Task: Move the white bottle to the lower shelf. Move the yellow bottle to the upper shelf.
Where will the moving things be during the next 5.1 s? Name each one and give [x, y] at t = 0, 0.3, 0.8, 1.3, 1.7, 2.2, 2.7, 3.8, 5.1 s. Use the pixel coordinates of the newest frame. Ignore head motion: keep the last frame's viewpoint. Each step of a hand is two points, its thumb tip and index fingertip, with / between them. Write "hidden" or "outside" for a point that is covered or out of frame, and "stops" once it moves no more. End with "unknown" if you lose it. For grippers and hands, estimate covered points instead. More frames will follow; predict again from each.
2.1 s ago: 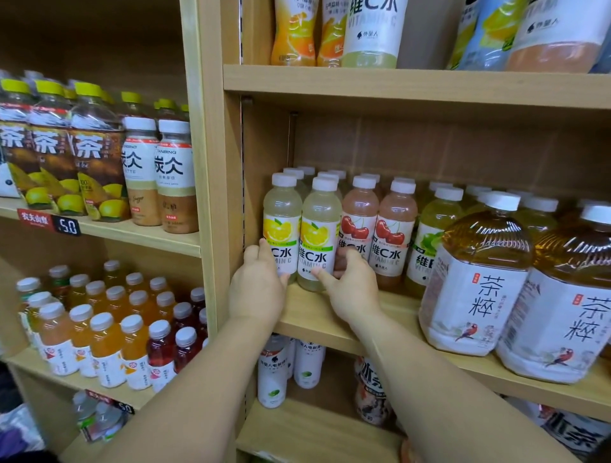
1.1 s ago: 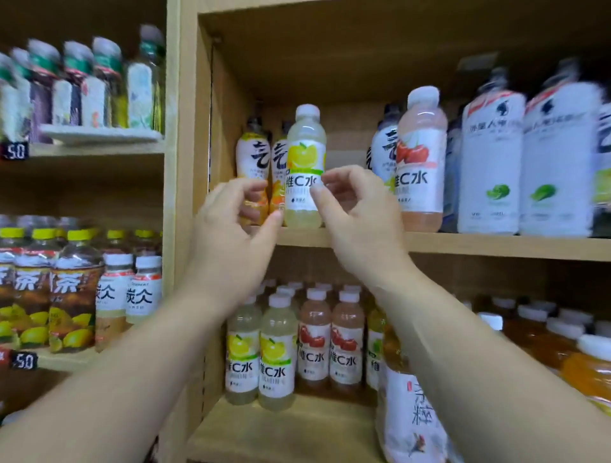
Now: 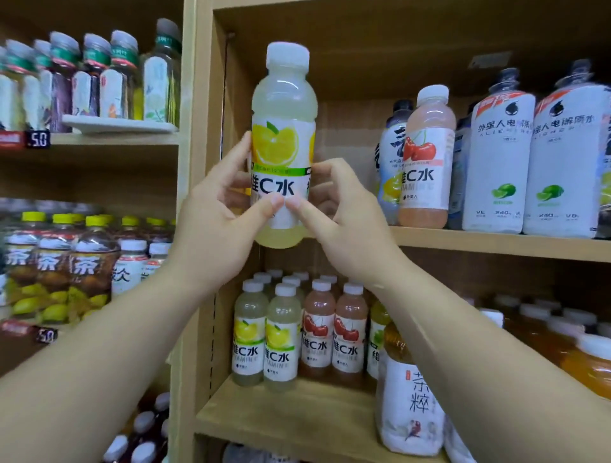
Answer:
pale yellow lemon vitamin C bottle: [284, 148] [263, 270] [247, 350] [235, 341] [229, 340] stops
pink cherry vitamin C bottle: [427, 158] [427, 158] [427, 158] [427, 158] [427, 158] [427, 158] [418, 162] [292, 352] [328, 336]
white electrolyte bottle with black cap: [568, 153] [568, 153] [568, 153] [568, 153] [568, 153] [568, 153] [587, 150] [428, 377] [453, 430]
left hand: [278, 194]/[253, 130] [255, 316]/[232, 258] [241, 386]/[227, 337] [219, 387]/[217, 354] [271, 323]/[265, 295] [443, 178]/[406, 137] [452, 191]/[415, 157] [312, 402]/[292, 351] [340, 366]/[315, 358]
right hand: [289, 197]/[304, 176] [262, 316]/[275, 283] [249, 389]/[263, 342] [235, 377]/[251, 340] [303, 302]/[308, 283] [552, 165]/[583, 139] [530, 188]/[600, 146] [395, 419]/[417, 361] outside/[449, 422]

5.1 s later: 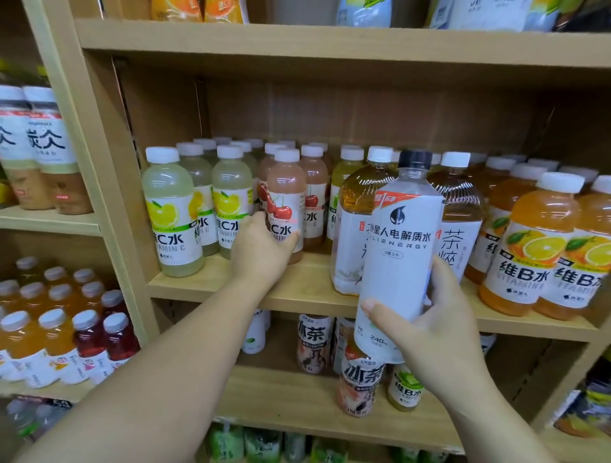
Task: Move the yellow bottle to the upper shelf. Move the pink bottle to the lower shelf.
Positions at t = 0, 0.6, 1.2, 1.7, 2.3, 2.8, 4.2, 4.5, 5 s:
pink cherry vitamin C bottle: [285, 205] [280, 204] [280, 225] stops
white electrolyte bottle with black cap: [398, 260] [391, 264] [317, 324] [257, 390] [254, 347] [242, 334] hidden hidden hidden
white electrolyte bottle with black cap: [489, 14] [489, 14] [489, 14] [489, 14] [489, 14] [489, 14] [489, 14] [489, 14] outside
left hand: [297, 231]/[272, 226] [296, 228]/[261, 222] [267, 320]/[264, 308] [263, 408]/[253, 370] [223, 375]/[206, 348] [214, 370]/[207, 341] outside outside outside
right hand: [364, 305]/[396, 258] [357, 310]/[387, 267] [293, 375]/[317, 312] [254, 429]/[263, 379] [248, 372]/[260, 372] [235, 356]/[261, 333] outside outside outside

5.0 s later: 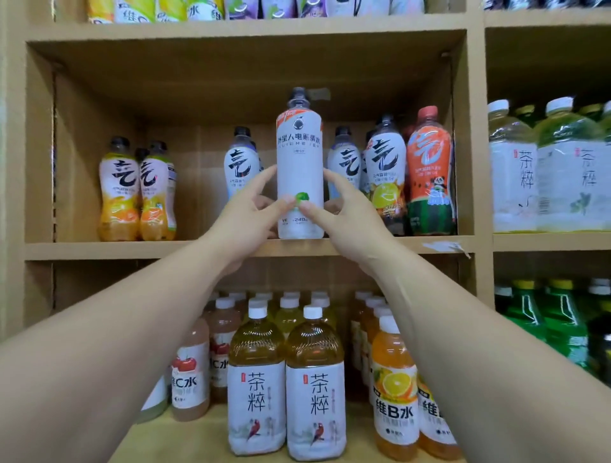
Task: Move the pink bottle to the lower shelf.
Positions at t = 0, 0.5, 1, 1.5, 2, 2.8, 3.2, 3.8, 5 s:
white electrolyte bottle with black cap: [300, 167] [244, 252] outside outside outside outside outside stops
left hand: [296, 194]/[282, 163] [240, 293]/[217, 224] outside outside outside outside outside outside outside
right hand: [298, 197]/[318, 166] [246, 328]/[280, 245] outside outside outside outside outside outside outside

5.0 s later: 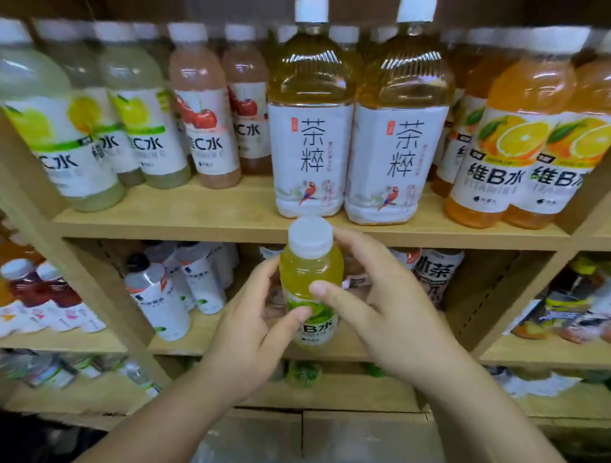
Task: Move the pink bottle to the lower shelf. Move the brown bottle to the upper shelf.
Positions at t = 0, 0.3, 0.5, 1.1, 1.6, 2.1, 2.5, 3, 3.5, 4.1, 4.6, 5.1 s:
yellow-green vitamin B bottle: [311, 282] [172, 212] [109, 149] [136, 132] [135, 128] [129, 144] stops
brown iced tea bottle with black cap: hidden hidden hidden hidden hidden hidden hidden [603, 299] [603, 299] [603, 299] [604, 304] [601, 311]
left hand: [306, 303]/[298, 254] [160, 242]/[154, 173] [101, 178]/[89, 110] [130, 193]/[104, 138] [78, 186]/[68, 154] [104, 206]/[106, 175] [243, 251]/[241, 226] [540, 377]/[505, 337] outside outside outside outside
right hand: [312, 283]/[316, 228] [161, 203]/[173, 138] [99, 140]/[98, 66] [145, 197]/[161, 114] [151, 190]/[159, 114] [142, 195]/[162, 133] [280, 242]/[291, 219] outside outside outside outside outside

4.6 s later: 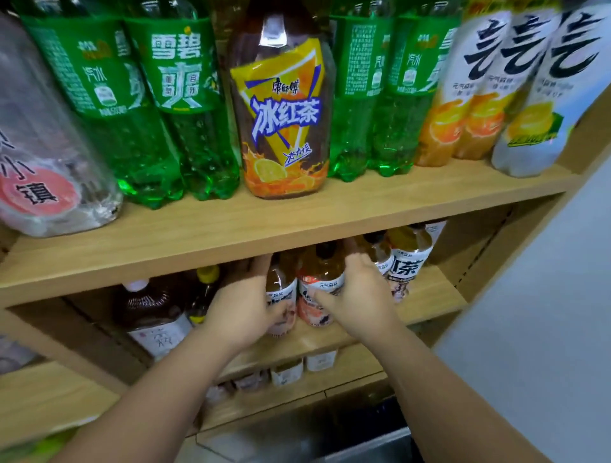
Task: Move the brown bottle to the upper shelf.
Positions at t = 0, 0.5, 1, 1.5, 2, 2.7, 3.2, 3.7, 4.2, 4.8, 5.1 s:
brown iced tea bottle with black cap: [280, 296] [278, 304] [300, 311] [292, 352] [137, 448] outside outside outside outside outside outside
brown iced tea bottle with pink-white label: [321, 284] [332, 305] [355, 330] [385, 353] [258, 414] outside outside outside outside outside outside
left hand: [289, 297]/[267, 234] [294, 332]/[272, 273] [315, 336]/[305, 282] [321, 379]/[293, 320] outside/[96, 418] outside outside outside outside outside outside
right hand: [311, 288]/[341, 276] [313, 336]/[339, 279] [335, 342]/[368, 287] [370, 374]/[393, 300] [233, 450]/[253, 365] outside outside outside outside outside outside

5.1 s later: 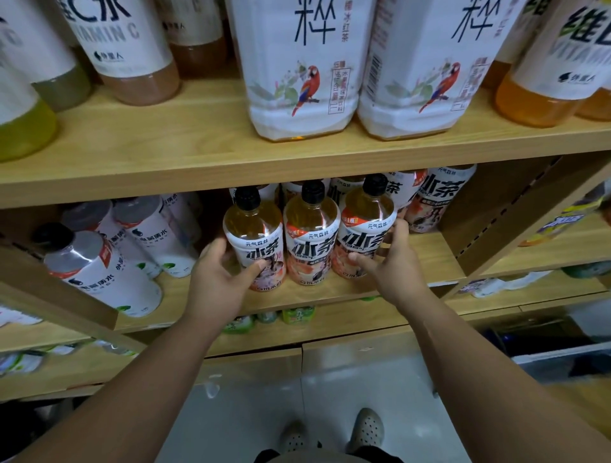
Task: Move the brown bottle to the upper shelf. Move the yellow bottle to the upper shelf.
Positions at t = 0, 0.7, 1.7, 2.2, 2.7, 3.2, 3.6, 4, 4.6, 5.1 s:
brown iced tea bottle with black cap: [255, 239] [256, 239] hidden hidden hidden hidden hidden [266, 244] stops
brown iced tea bottle with pink-white label: outside outside outside outside outside outside outside [569, 284] [417, 244] [402, 234]
brown iced tea bottle with black cap: outside outside outside outside outside outside outside outside outside [542, 274]
left hand: [268, 259]/[248, 243] [264, 263]/[249, 242] outside outside outside outside outside outside [473, 257]/[432, 218] [440, 250]/[416, 236]
right hand: [353, 255]/[379, 223] [351, 261]/[379, 218] outside outside outside outside outside outside [608, 286]/outside [534, 293]/[561, 229]

